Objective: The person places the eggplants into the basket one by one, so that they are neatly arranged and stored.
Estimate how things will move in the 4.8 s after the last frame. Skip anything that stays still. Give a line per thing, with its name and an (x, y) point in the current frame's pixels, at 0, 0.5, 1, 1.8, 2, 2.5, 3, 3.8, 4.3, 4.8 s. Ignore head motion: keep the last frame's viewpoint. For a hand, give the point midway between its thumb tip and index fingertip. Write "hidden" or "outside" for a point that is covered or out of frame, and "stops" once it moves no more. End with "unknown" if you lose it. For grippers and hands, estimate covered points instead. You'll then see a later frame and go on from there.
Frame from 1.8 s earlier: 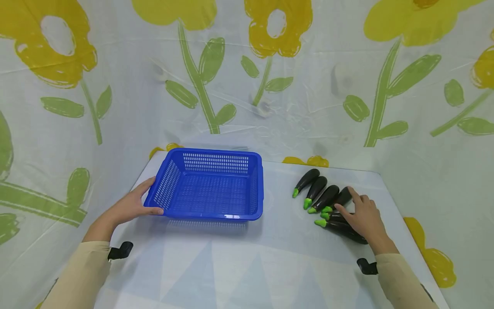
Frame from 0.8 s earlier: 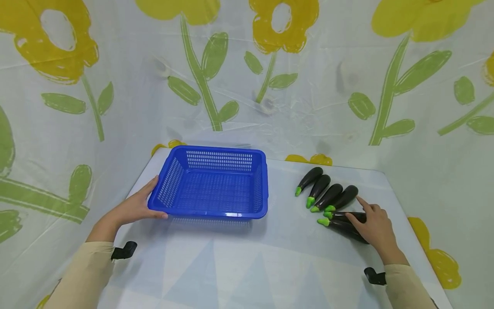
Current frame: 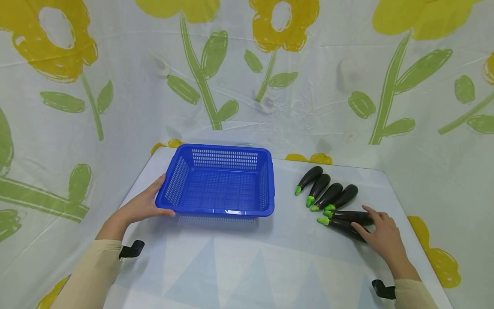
dark eggplant with green stem: (346, 227) (346, 227) (348, 227) (346, 218) (345, 215) (343, 209) (341, 204) (341, 201) (339, 199) (336, 199)
right hand: (359, 217) (357, 230) (357, 233) (360, 218) (361, 212) (359, 205) (356, 203) (355, 194) (351, 190) (347, 191)

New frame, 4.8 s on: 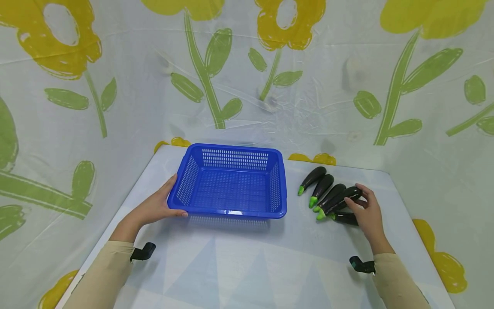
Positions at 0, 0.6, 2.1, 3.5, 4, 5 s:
blue plastic basket: (230, 183) hidden (237, 186) (240, 186) stops
dark eggplant with green stem: (341, 200) (342, 202) (335, 195) (324, 183) (317, 179) (298, 169)
right hand: (352, 192) (351, 189) (344, 182) (330, 168) (323, 163) (301, 152)

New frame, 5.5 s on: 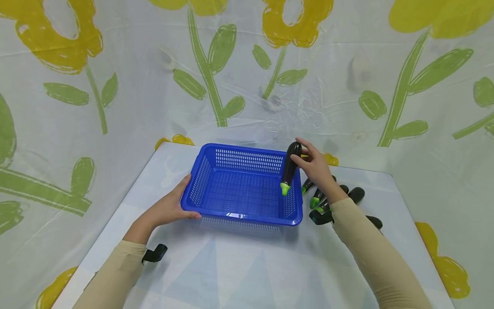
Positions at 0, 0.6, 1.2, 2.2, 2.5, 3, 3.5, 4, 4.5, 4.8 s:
dark eggplant with green stem: (291, 165) (274, 162) (261, 164) (241, 171) (235, 174) (224, 179) (219, 182) (216, 185) (212, 185) (212, 185)
right hand: (293, 148) (275, 145) (261, 146) (239, 153) (232, 157) (219, 164) (214, 168) (214, 171) (216, 171) (220, 171)

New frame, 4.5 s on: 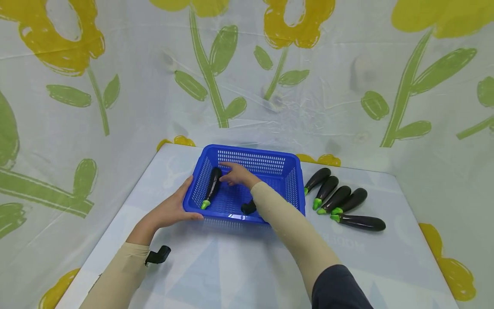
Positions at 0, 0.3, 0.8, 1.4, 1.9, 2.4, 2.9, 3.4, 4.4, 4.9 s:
right hand: (218, 172) (222, 172) (226, 171) (236, 168) (244, 168) (251, 167) (256, 167) (261, 165) (274, 164) (284, 164)

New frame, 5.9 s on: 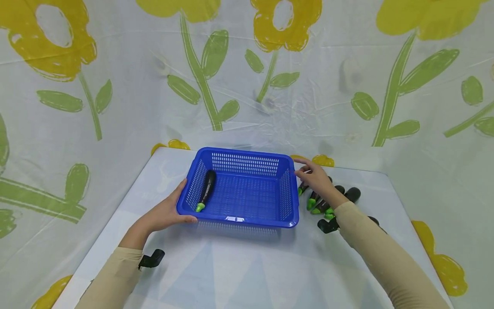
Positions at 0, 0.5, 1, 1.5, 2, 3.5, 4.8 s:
right hand: (293, 166) (303, 171) (318, 177) (333, 181) (342, 185) (349, 191) (352, 188)

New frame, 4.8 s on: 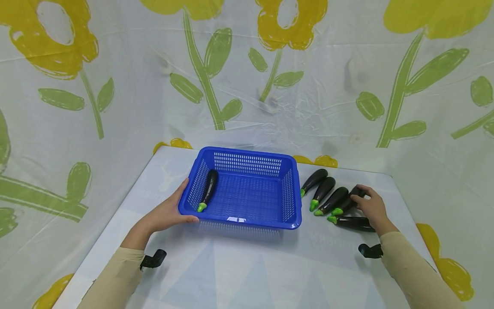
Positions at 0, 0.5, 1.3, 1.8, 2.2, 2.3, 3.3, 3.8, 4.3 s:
dark eggplant with green stem: (350, 200) (350, 196) (340, 194) (335, 191) (329, 190) (328, 189) (321, 181) (312, 177) (304, 173)
right hand: (356, 190) (354, 185) (346, 182) (340, 180) (334, 178) (333, 178) (324, 169) (316, 165) (307, 162)

